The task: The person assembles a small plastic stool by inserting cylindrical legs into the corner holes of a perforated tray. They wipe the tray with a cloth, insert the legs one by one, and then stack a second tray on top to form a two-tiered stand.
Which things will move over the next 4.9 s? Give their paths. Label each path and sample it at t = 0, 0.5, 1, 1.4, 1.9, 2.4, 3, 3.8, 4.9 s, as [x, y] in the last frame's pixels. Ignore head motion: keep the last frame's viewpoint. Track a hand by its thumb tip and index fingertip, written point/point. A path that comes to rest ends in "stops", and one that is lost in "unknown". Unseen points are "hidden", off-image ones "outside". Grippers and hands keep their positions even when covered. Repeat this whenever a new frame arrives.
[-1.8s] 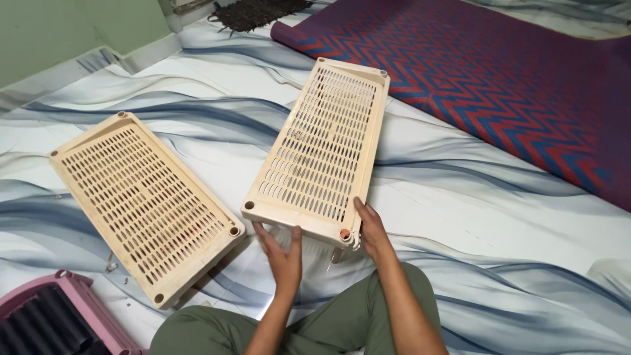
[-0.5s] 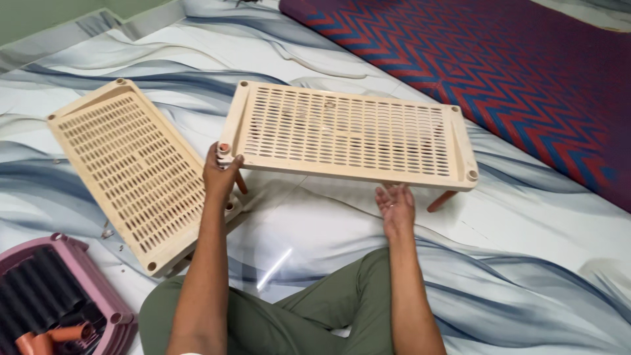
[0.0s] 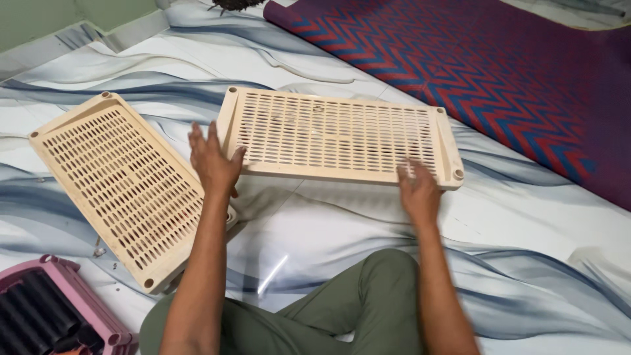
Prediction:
cream perforated tray with four orange legs: [337, 136] [336, 137] [333, 131] [328, 139] [340, 136] [336, 118] stops
left hand: [244, 152]/[212, 125] [242, 149]/[225, 123] [225, 146]/[214, 130] [217, 160]/[186, 139] [239, 177]/[217, 161] [245, 164]/[216, 143] [282, 191]/[281, 192] [309, 261]/[280, 249] [138, 198]/[139, 196]
right hand: [400, 170]/[409, 163] [426, 155]/[453, 140] [441, 160]/[448, 143] [442, 157]/[467, 146] [445, 185]/[446, 192] [430, 169]/[441, 164] [304, 207]/[313, 186] [316, 237]/[312, 232] [233, 250]/[237, 245]

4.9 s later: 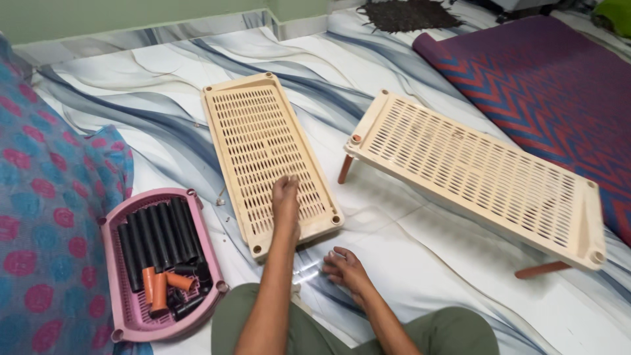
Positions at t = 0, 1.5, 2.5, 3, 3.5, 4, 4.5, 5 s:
cream perforated tray with four orange legs: [473, 176] [473, 176] [473, 176] [487, 182] [551, 231] [541, 237] [525, 224] [528, 227]
beige perforated tray: [268, 158] [310, 207] [297, 200] [300, 199] stops
left hand: [293, 179]/[288, 176] [280, 193]/[250, 206] [312, 194]/[275, 189] [335, 194]/[309, 181] [389, 218]/[372, 192] [415, 201]/[409, 188] [416, 193]/[411, 182] [421, 206]/[406, 191]
right hand: [334, 256]/[335, 252] [385, 266]/[373, 259] [455, 230]/[480, 214] [481, 223]/[489, 207] [561, 246]/[576, 236] outside outside outside

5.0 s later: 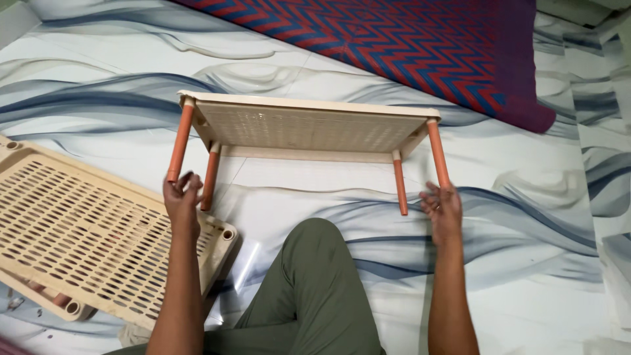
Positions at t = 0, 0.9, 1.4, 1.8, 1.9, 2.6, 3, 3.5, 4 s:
cream perforated tray with four orange legs: [309, 126] [314, 120] [323, 170] [327, 198] [327, 202] [329, 219] stops
beige perforated tray: [89, 237] [89, 237] [89, 237] [89, 237] [89, 237] [104, 255] [108, 253] [98, 246] [120, 219]
left hand: [195, 178]/[179, 170] [206, 184]/[205, 169] [209, 155]/[204, 151] [205, 171]/[199, 166] [204, 172]/[199, 166] [119, 267]/[78, 270] [86, 272]/[32, 302] [40, 287]/[32, 291] [71, 247]/[74, 232]
right hand: [443, 193]/[442, 183] [408, 206]/[416, 206] [450, 195]/[460, 195] [453, 243]/[461, 249] [453, 246]/[461, 252] [231, 307]/[213, 274] [211, 307]/[176, 299] [211, 304]/[184, 294] [228, 272]/[211, 265]

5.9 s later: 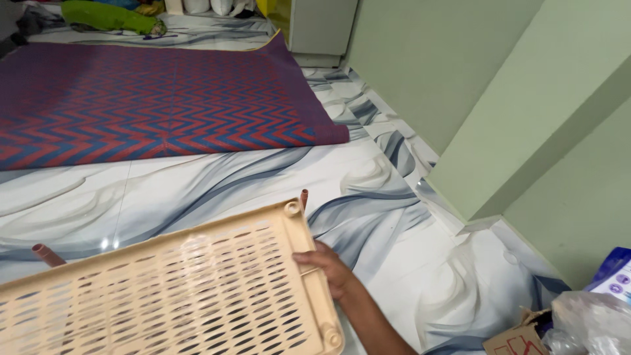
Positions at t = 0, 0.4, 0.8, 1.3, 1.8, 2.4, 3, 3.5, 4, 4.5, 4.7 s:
beige perforated tray: [158, 301] [239, 258] [245, 242] [228, 254] [213, 262] [212, 268] [208, 263] [189, 262] [181, 254] [191, 253] [193, 252]
left hand: [70, 323]/[54, 322] outside outside/[5, 320] outside outside outside/[15, 352] outside/[11, 350] outside/[7, 353] outside/[3, 344] outside/[10, 348] outside/[73, 349]
right hand: [300, 258]/[288, 247] [389, 210]/[382, 203] [331, 207]/[329, 205] [342, 206]/[340, 205] [335, 208]/[335, 208] [345, 212]/[345, 214] [341, 209]/[343, 212] [361, 238]/[347, 241] [349, 270]/[349, 253] [340, 274]/[343, 253] [347, 273]/[335, 257]

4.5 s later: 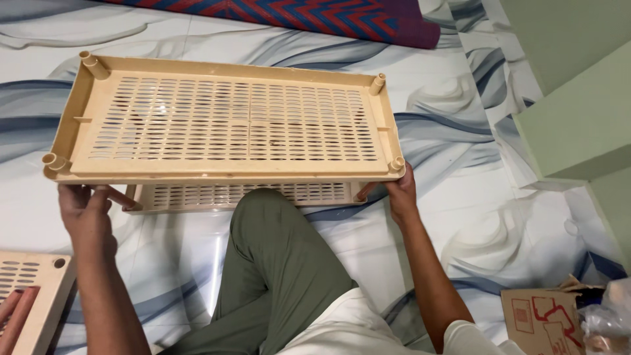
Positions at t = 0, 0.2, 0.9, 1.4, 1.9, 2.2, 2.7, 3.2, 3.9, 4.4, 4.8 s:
cream perforated tray with four orange legs: [246, 193] [246, 193] [246, 193] [246, 193] [246, 193] [246, 193] [246, 193] [246, 193] [263, 203] [192, 233] [192, 233]
beige perforated tray: [242, 120] [242, 122] [250, 117] [256, 116] [249, 115] [241, 121] [241, 120] [239, 124] [254, 137] [210, 139] [195, 136]
left hand: [106, 187]/[85, 169] [151, 200]/[136, 184] [288, 161]/[302, 159] [288, 166]/[298, 162] [297, 166]/[305, 162] [322, 174]/[330, 166] [322, 176]/[331, 172] [326, 179]/[331, 173] [166, 192]/[179, 184] [108, 269]/[86, 260] [105, 245]/[102, 224]
right hand: [384, 178]/[391, 159] [392, 179]/[382, 162] [382, 181]/[381, 174] [399, 179]/[387, 165] [401, 161]/[382, 158] [398, 166]/[382, 167] [421, 128]/[428, 102] [373, 132]/[380, 108] [388, 142]/[396, 134] [214, 201]/[208, 181] [138, 239]/[118, 231]

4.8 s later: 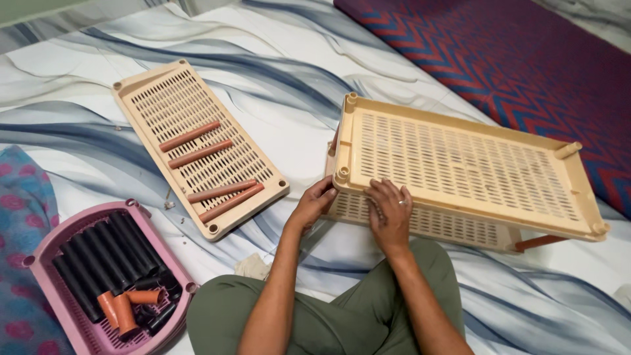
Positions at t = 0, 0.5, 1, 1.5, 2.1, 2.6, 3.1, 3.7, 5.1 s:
cream perforated tray with four orange legs: [424, 223] [424, 223] [424, 223] [424, 223] [424, 223] [461, 235] [445, 225] [367, 206] [379, 212]
beige perforated tray: [461, 168] [468, 166] [472, 170] [475, 169] [484, 173] [487, 178] [471, 163] [394, 104] [409, 111]
left hand: [335, 190]/[338, 177] [350, 205]/[354, 198] [351, 206]/[354, 197] [351, 207]/[354, 203] [353, 226]/[357, 223] [359, 232]/[361, 228] [360, 234]/[365, 230] [342, 197]/[347, 183] [344, 205]/[348, 199]
right hand: [368, 202]/[367, 188] [388, 212]/[393, 203] [348, 173]/[354, 153] [318, 172]/[319, 159] [324, 197]/[321, 171] [345, 197]/[362, 167] [361, 217]/[363, 192] [423, 213]/[421, 201] [317, 180]/[319, 159]

